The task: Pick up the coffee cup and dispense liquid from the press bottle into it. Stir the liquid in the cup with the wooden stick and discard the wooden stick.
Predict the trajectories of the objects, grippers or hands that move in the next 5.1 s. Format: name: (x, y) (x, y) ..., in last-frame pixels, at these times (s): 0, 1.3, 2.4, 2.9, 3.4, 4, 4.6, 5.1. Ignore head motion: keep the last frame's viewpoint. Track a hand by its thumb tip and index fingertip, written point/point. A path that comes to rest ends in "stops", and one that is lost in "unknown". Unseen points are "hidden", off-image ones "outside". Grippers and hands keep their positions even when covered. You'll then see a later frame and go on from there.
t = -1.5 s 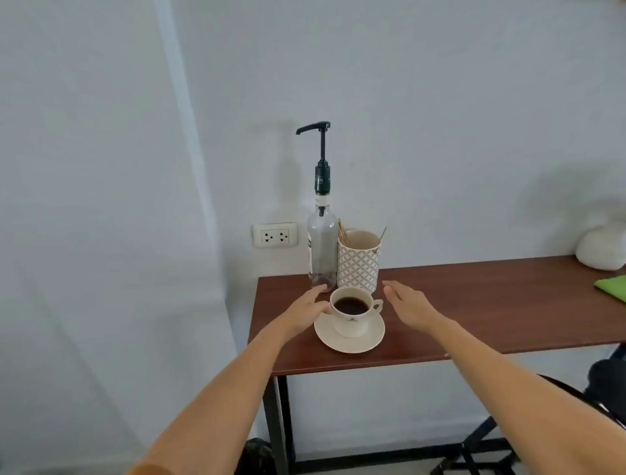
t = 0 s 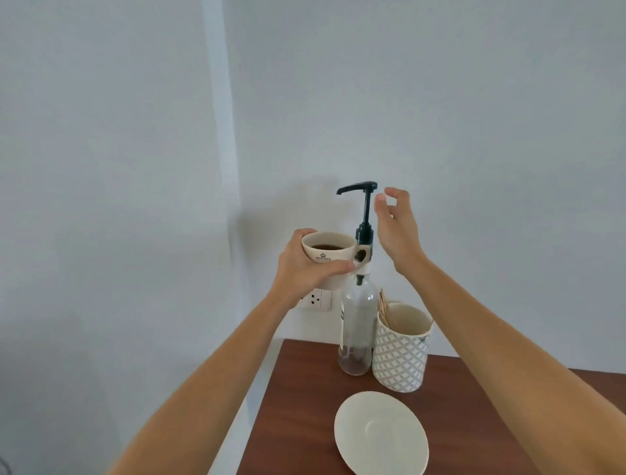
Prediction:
white coffee cup: (330, 258) (333, 228) (335, 226) (337, 224) (336, 226) (336, 227) (350, 303) (381, 392)
left hand: (352, 266)/(321, 235) (353, 232)/(324, 209) (356, 229)/(328, 206) (357, 225)/(330, 203) (356, 229)/(329, 207) (358, 231)/(329, 207) (375, 321)/(343, 279) (394, 426)/(368, 365)
right hand: (382, 194)/(384, 190) (362, 194)/(358, 202) (363, 193)/(362, 198) (361, 184)/(359, 190) (362, 192)/(362, 198) (364, 175)/(366, 189) (384, 281)/(378, 303) (416, 376)/(408, 386)

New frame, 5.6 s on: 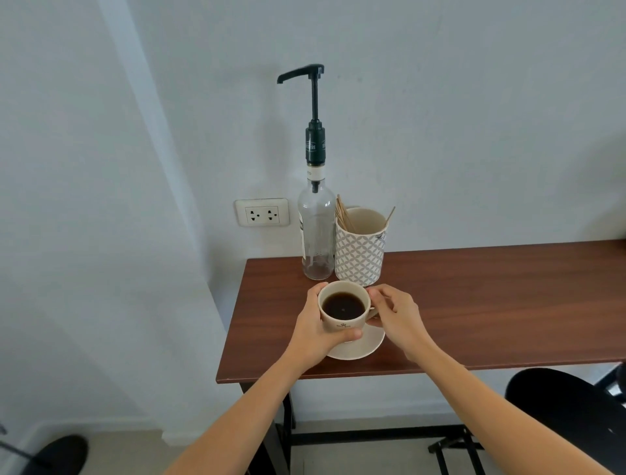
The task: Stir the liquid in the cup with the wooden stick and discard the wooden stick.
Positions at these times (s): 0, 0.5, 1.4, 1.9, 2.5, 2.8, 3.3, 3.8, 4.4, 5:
wooden stir stick: hidden hidden (366, 203) (369, 282) (353, 292) (367, 284) (361, 292) (342, 288) (366, 280) (355, 285)
right hand: (372, 291)/(362, 297) (374, 226)/(371, 231) (361, 174)/(374, 198) (371, 256)/(372, 276) (355, 258)/(355, 280) (365, 248)/(374, 272) (360, 253)/(364, 278) (349, 256)/(349, 279) (368, 247)/(372, 268) (364, 251)/(364, 274)

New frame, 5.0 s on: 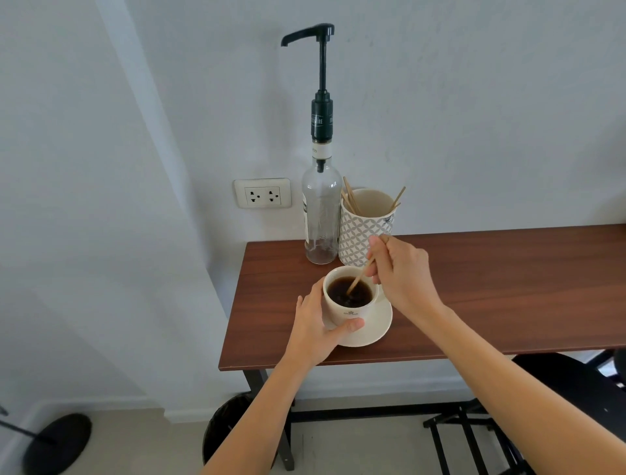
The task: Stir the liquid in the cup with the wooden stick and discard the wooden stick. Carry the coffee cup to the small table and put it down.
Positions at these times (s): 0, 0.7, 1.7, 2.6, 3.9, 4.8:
white coffee cup: (350, 295) (350, 295) (352, 296) hidden (350, 294) (352, 342)
white saucer: (358, 318) (358, 318) (358, 318) (358, 318) (358, 318) (356, 358)
wooden stir stick: (364, 271) (365, 271) (395, 254) (169, 376) hidden hidden
left hand: (365, 317)/(340, 277) (365, 317)/(340, 278) (362, 326)/(339, 276) (148, 294)/(137, 271) (326, 313)/(313, 289) (326, 361)/(319, 325)
right hand: (374, 235)/(373, 260) (378, 237)/(374, 262) (433, 212)/(414, 240) (176, 360)/(178, 368) (395, 310)/(393, 312) (381, 375)/(386, 349)

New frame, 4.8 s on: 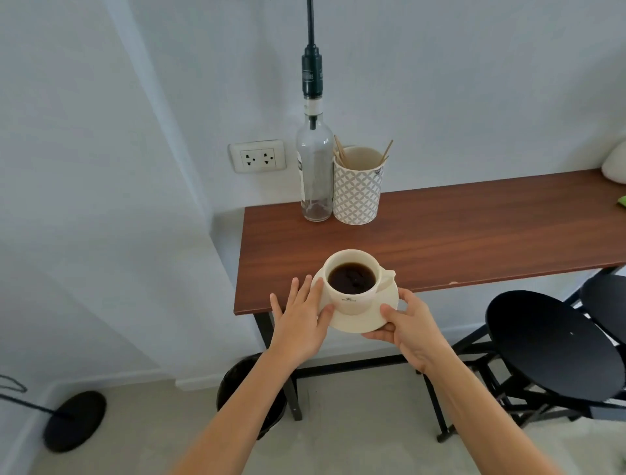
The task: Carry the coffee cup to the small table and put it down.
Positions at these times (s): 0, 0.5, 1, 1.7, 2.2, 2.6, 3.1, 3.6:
white coffee cup: (352, 281) (299, 320) outside hidden hidden hidden hidden hidden
white saucer: (355, 299) (307, 331) outside hidden hidden hidden hidden hidden
left hand: (330, 298)/(321, 271) (284, 354)/(257, 325) outside unknown
right hand: (379, 306)/(382, 286) (339, 336)/(332, 311) outside unknown

